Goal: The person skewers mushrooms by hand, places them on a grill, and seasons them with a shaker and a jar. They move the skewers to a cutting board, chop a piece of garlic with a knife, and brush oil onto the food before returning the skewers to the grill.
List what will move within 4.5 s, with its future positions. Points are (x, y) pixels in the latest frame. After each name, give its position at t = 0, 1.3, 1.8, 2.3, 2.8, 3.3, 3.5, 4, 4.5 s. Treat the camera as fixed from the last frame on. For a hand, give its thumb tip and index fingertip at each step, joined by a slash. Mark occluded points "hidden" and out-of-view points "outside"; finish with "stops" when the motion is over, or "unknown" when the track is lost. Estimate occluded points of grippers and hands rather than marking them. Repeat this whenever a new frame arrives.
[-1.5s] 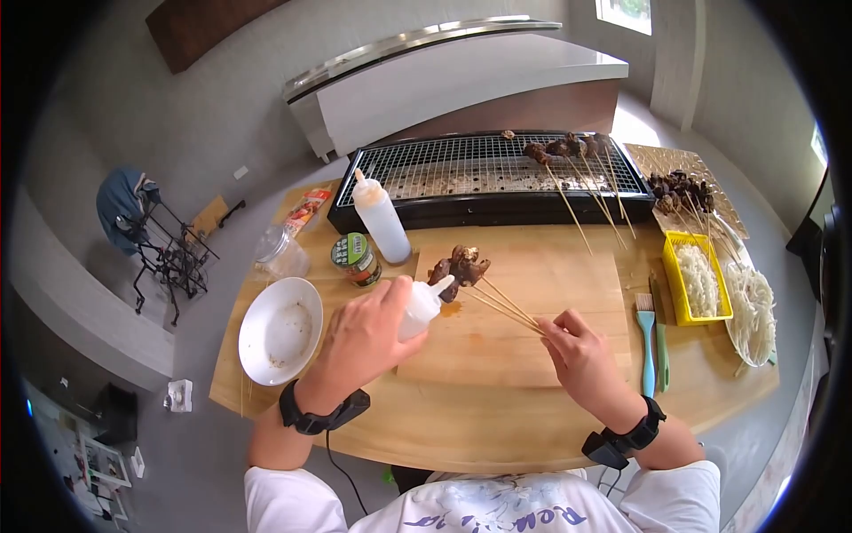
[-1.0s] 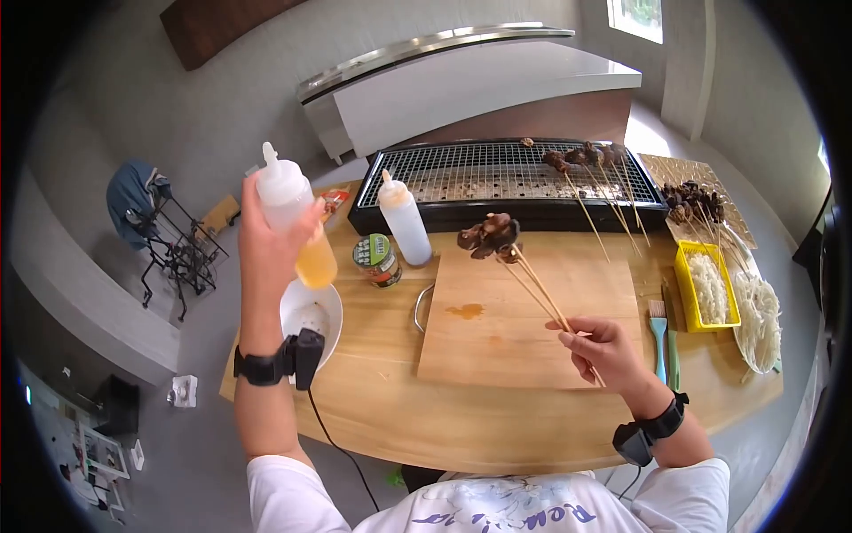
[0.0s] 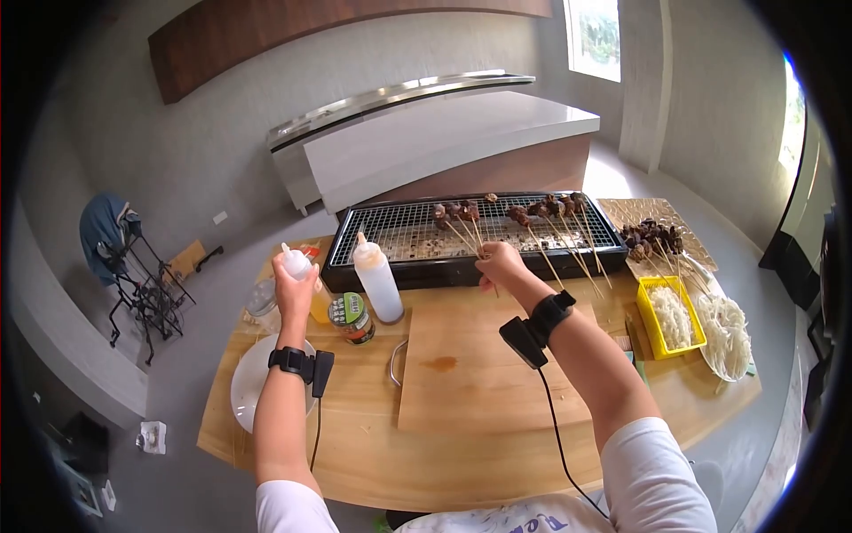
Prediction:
green-lidded seasoning shaker: (351, 318) (351, 318) (351, 318) (351, 318) (351, 318) (351, 318) (353, 316) (349, 313) (327, 307)
left hand: (314, 266)/(288, 254) (467, 279)/(466, 289) (450, 274)/(456, 290) (453, 286)/(439, 291) (476, 283)/(463, 288) (356, 316)/(332, 296) (366, 321)/(329, 286) (374, 316)/(330, 294) (353, 315)/(322, 289)
right hand: (481, 265)/(479, 258) (594, 263)/(601, 264) (572, 265)/(563, 271) (556, 267)/(547, 276) (560, 263)/(546, 268) (562, 259)/(548, 255) (562, 259)/(548, 257) (554, 261)/(542, 253) (565, 268)/(549, 269)

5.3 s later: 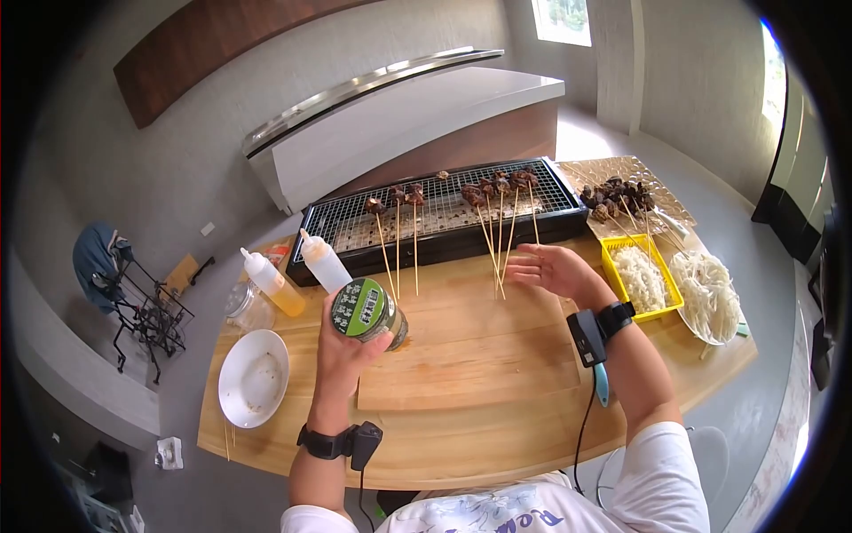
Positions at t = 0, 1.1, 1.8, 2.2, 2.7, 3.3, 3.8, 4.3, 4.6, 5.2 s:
larger bunch of mushroom skewers: (502, 204) (514, 201) (515, 192) (501, 189) (508, 203) (514, 204) (509, 200) (508, 204) (505, 204) (501, 205)
green-lidded seasoning shaker: (369, 314) (446, 175) (489, 163) (449, 129) (438, 182) (471, 168) (299, 297) (314, 305) stops
left hand: (391, 338)/(354, 286) (473, 191)/(441, 162) (502, 177)/(477, 140) (474, 144)/(436, 117) (465, 200)/(438, 170) (490, 190)/(457, 159) (317, 301)/(289, 276) (324, 307)/(296, 291) (246, 300)/(204, 283) (261, 300)/(227, 285)
right hand: (531, 245)/(513, 250) (537, 226)/(511, 235) (520, 245)/(510, 251) (533, 251)/(534, 256) (559, 238)/(561, 239) (559, 251)/(563, 245) (557, 241)/(561, 238) (544, 251)/(547, 248) (539, 248)/(536, 248) (537, 242)/(526, 242)

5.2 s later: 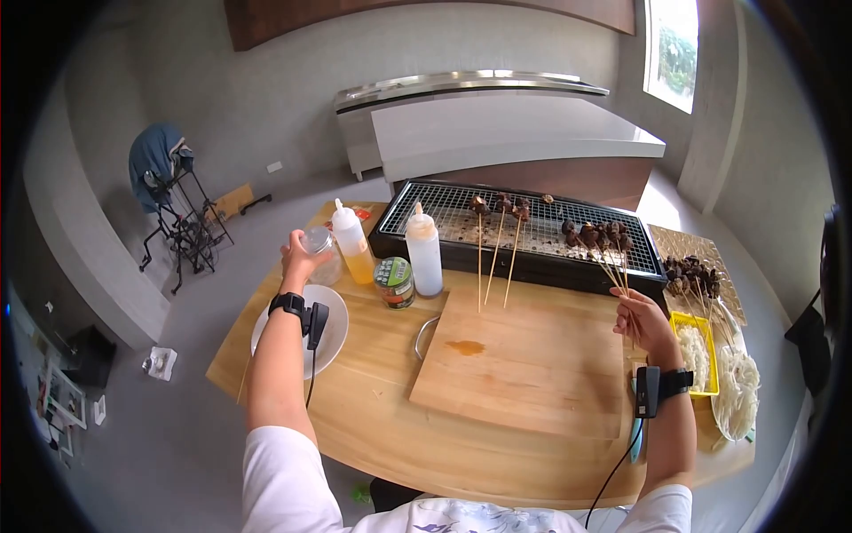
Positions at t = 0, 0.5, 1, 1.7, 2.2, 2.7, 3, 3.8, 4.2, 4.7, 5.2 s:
larger bunch of mushroom skewers: (602, 249) (602, 247) (601, 249) (603, 250) (604, 252) (606, 254) (609, 252) (612, 259) (607, 224) (600, 245) (600, 229)
clear jar with perforated metal lid: (321, 256) (316, 254) (465, 327) (537, 359) (603, 345) (603, 354) (614, 333) (601, 217) (555, 179) (583, 204) (505, 163)
left hand: (330, 256)/(298, 228) (327, 254)/(305, 222) (457, 352)/(452, 273) (543, 397)/(525, 309) (549, 394)/(548, 326) (601, 395)/(598, 319) (608, 371)/(607, 292) (598, 243)/(593, 178) (564, 214)/(538, 145) (583, 241)/(576, 175) (534, 197)/(488, 134)
right hand: (623, 295)/(613, 291) (623, 288)/(612, 288) (615, 291)/(607, 292) (615, 293)/(603, 290) (609, 295)/(598, 292) (606, 298)/(595, 294) (614, 297)/(603, 295) (613, 298)/(605, 304) (632, 283)/(632, 280) (622, 292)/(623, 293) (630, 296)/(629, 292)

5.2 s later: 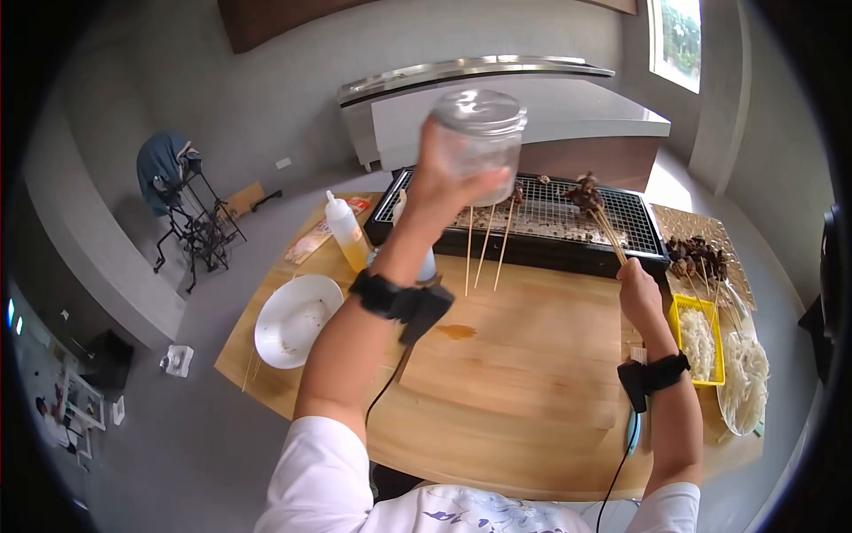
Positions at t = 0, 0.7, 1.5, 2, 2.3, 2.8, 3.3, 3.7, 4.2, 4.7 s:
larger bunch of mushroom skewers: (594, 208) (601, 191) (719, 193) (750, 244) (739, 262) (740, 271) (740, 271) (740, 273) (746, 257) (732, 273)
clear jar with perforated metal lid: (477, 144) (309, 234) (323, 238) stops
left hand: (504, 175)/(459, 117) (323, 238)/(301, 226) (333, 242)/(304, 224) (290, 242)/(268, 226) (329, 315)/(312, 278) (373, 351)/(363, 315) (373, 360)/(370, 332) (378, 360)/(379, 339) (378, 364)/(379, 346) (375, 369)/(377, 349)
right hand: (628, 277)/(627, 274) (621, 261)/(612, 266) (727, 250)/(722, 252) (758, 281)/(753, 277) (750, 290)/(742, 289) (750, 302)/(746, 321) (754, 301)/(751, 325) (757, 310)/(752, 316) (765, 293)/(760, 301) (751, 310)/(754, 317)

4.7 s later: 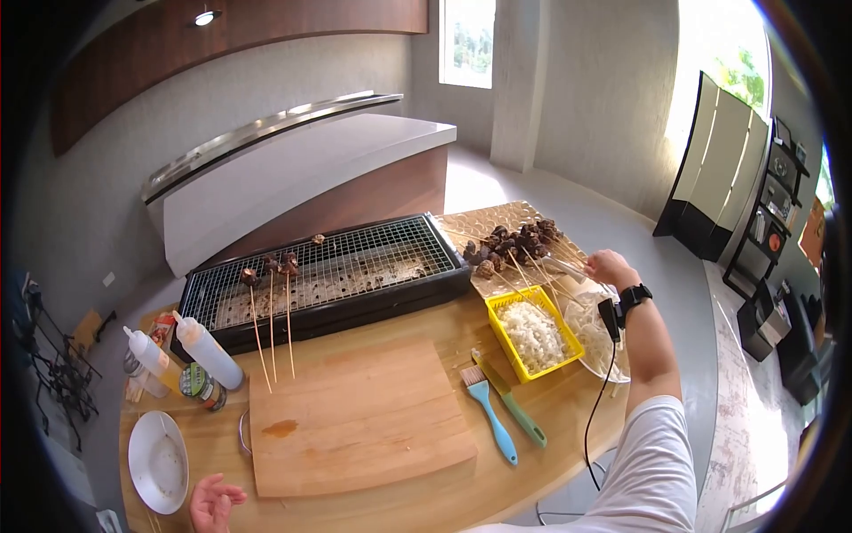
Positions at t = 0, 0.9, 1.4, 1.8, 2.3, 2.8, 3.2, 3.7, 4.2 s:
left hand: (225, 494)/(219, 473) (273, 518)/(263, 499) outside/(285, 521) outside/(286, 523) (310, 512)/(315, 483) (306, 486)/(311, 471) (305, 495)/(312, 478) (301, 490)/(308, 474) (223, 419)/(230, 411)
right hand: (587, 267)/(593, 271) (445, 302)/(441, 297) (309, 479)/(304, 473) (366, 490)/(364, 495) (402, 473)/(395, 478) (427, 454)/(416, 450) (514, 421)/(527, 413) (515, 428)/(530, 418) (458, 410)/(464, 396)

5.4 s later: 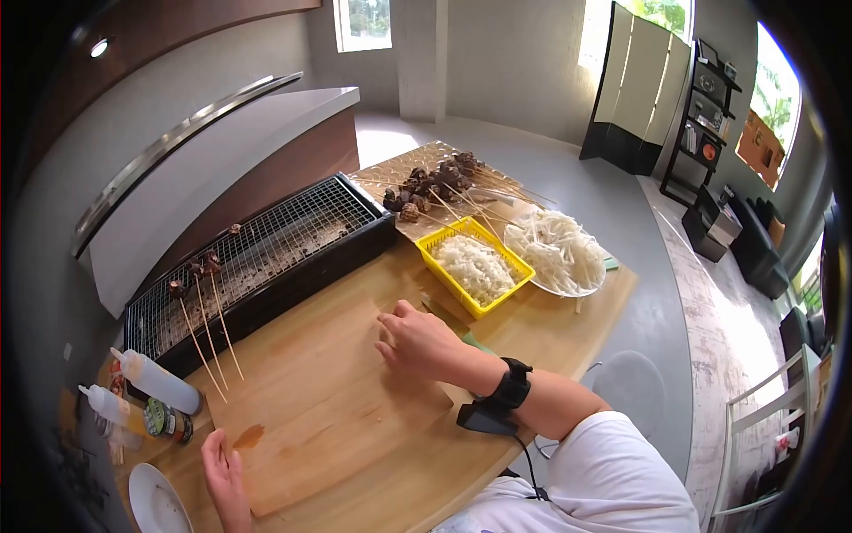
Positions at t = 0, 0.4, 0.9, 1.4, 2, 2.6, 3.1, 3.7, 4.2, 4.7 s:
green-handled knife: (459, 330) (459, 330) (459, 330) (459, 330) (472, 336) (361, 408) (280, 481) (258, 470) (280, 467) (276, 451)
left hand: (233, 455)/(217, 430) (239, 462)/(227, 438) (233, 459)/(229, 445) (221, 458)/(217, 445) (218, 471)/(220, 462) (292, 494)/(291, 478) (324, 505)/(309, 469) (271, 483)/(291, 488) (291, 491)/(270, 455) (296, 500)/(267, 456)
right hand: (380, 347)/(387, 326) (382, 346)/(382, 319) (381, 347)/(387, 324) (439, 332)/(443, 326) (489, 358)/(490, 341) (388, 438)/(374, 435) (301, 489)/(294, 498) (329, 496)/(319, 491) (331, 474)/(330, 478) (341, 486)/(335, 486)

